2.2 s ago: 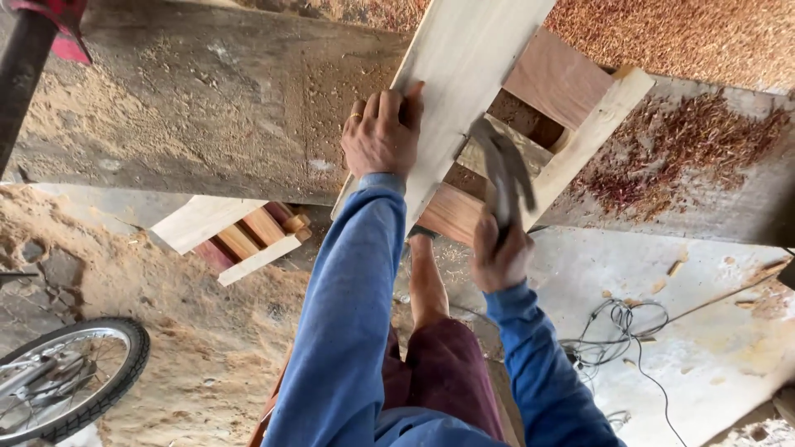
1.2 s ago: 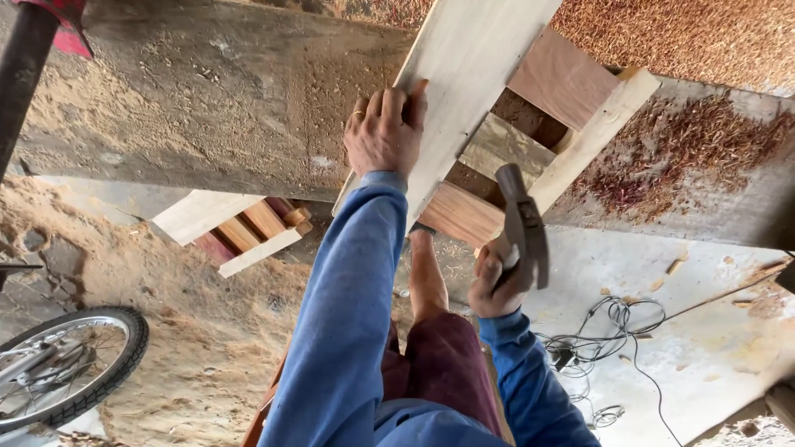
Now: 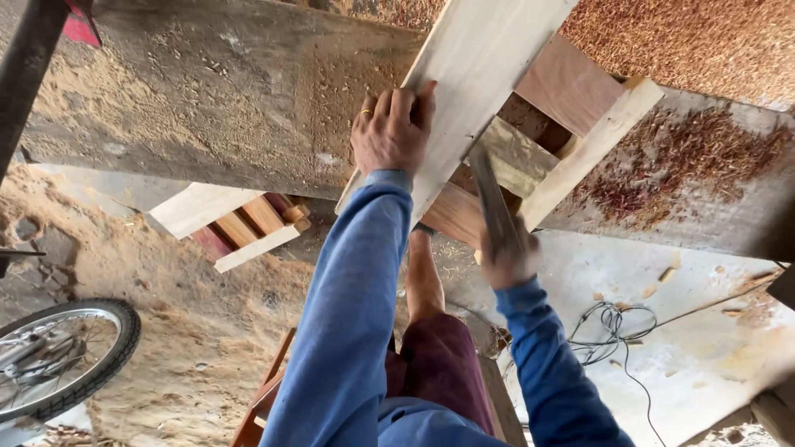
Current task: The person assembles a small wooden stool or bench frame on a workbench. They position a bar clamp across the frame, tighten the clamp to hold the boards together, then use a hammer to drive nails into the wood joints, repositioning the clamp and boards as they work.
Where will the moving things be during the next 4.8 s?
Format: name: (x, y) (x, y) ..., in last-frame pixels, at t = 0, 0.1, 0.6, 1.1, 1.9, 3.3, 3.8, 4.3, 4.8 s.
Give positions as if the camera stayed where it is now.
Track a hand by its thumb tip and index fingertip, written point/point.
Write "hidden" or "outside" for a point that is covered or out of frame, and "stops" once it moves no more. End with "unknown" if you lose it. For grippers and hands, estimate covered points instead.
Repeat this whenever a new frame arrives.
claw hammer: (494, 205) (495, 165) (521, 190) (497, 177) (561, 246) (610, 269) (595, 239) (585, 233) (593, 256)
slatted wooden frame with a wide pale board: (507, 122) (506, 120) (505, 121) (511, 124) (505, 140) (505, 140) (505, 140) (508, 133) (511, 131)
left hand: (430, 87)/(409, 113) (430, 89)/(409, 109) (429, 82)/(408, 106) (434, 91)/(413, 106) (447, 225)/(457, 217) (563, 190)/(567, 186) (557, 188)/(562, 186) (568, 144)/(561, 137) (538, 200)/(567, 142)
right hand: (493, 231)/(504, 214) (489, 207)/(503, 195) (497, 219)/(505, 219) (495, 207)/(511, 180) (544, 281)/(514, 285) (589, 295)/(572, 283) (589, 271)/(585, 265) (561, 274)/(546, 270) (573, 282)/(551, 270)

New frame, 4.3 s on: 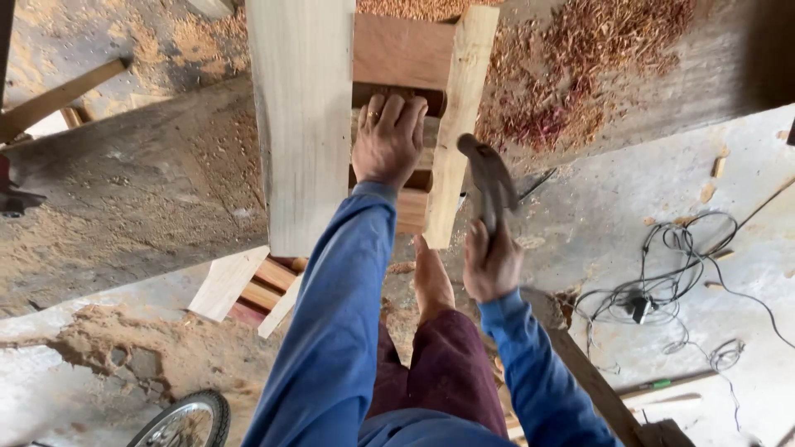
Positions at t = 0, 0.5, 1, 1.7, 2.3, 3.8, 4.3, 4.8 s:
claw hammer: (489, 183) (499, 203) (500, 199) (507, 219) (478, 185) (518, 268) (463, 178) (471, 166)
left hand: (424, 108)/(418, 105) (429, 172)/(420, 108) (420, 175)/(416, 107) (417, 172)/(418, 109) (415, 171)/(418, 106) (414, 172)/(415, 108) (405, 180)/(415, 114) (421, 175)/(404, 112)
right hand: (476, 233)/(474, 233) (481, 237)/(471, 233) (481, 239)/(471, 234) (473, 250)/(465, 236) (465, 218)/(473, 209) (458, 261)/(464, 249) (452, 210)/(459, 208) (461, 203)/(466, 209)

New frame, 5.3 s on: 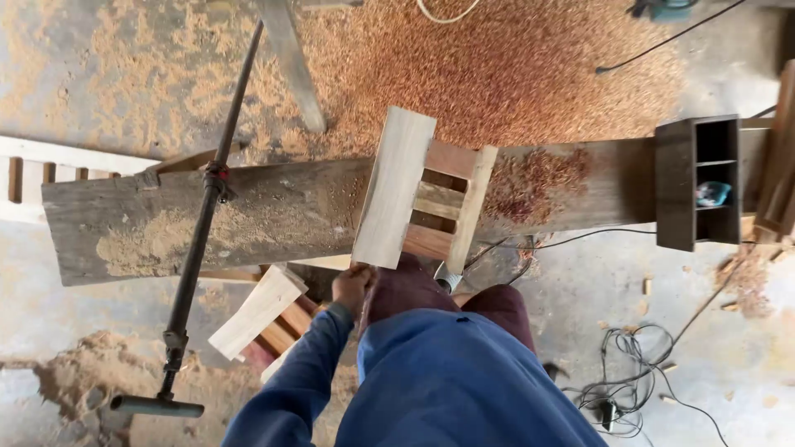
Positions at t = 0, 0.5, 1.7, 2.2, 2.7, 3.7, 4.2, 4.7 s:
claw hammer: hidden hidden hidden hidden hidden (456, 183) (451, 180) (440, 192)
left hand: (367, 270)/(371, 264) (424, 239)/(423, 230) (674, 231)/(666, 227) (726, 223)/(719, 214) (491, 214)/(488, 209) (408, 194)/(408, 188) stops
right hand: (549, 369)/(541, 385) (566, 360)/(560, 379) unknown

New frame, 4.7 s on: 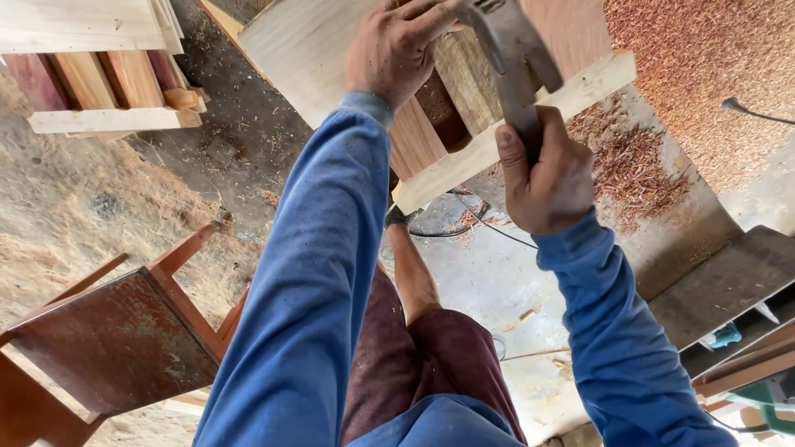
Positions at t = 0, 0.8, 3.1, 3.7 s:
claw hammer: (514, 62) (622, 121) (559, 180) (602, 213)
right hand: (507, 134)/(521, 128) (587, 199)/(559, 188) (551, 241)/(567, 220) (586, 271)/(566, 261)

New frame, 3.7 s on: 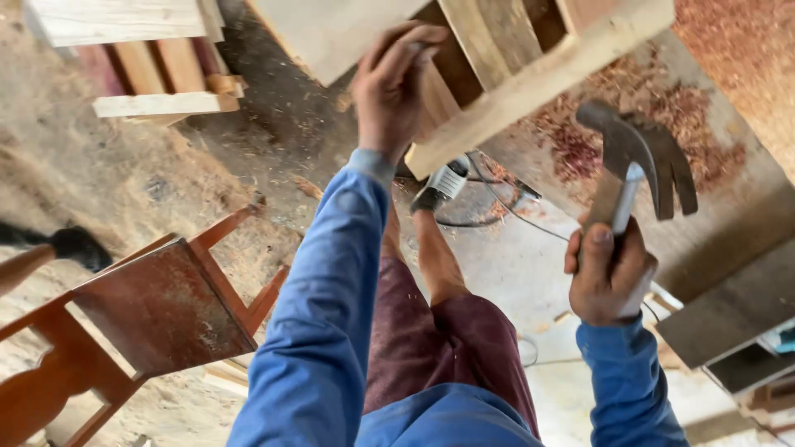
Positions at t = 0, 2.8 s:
claw hammer: (625, 161) (553, 113)
right hand: (602, 223)/(584, 220) (529, 180)/(518, 180)

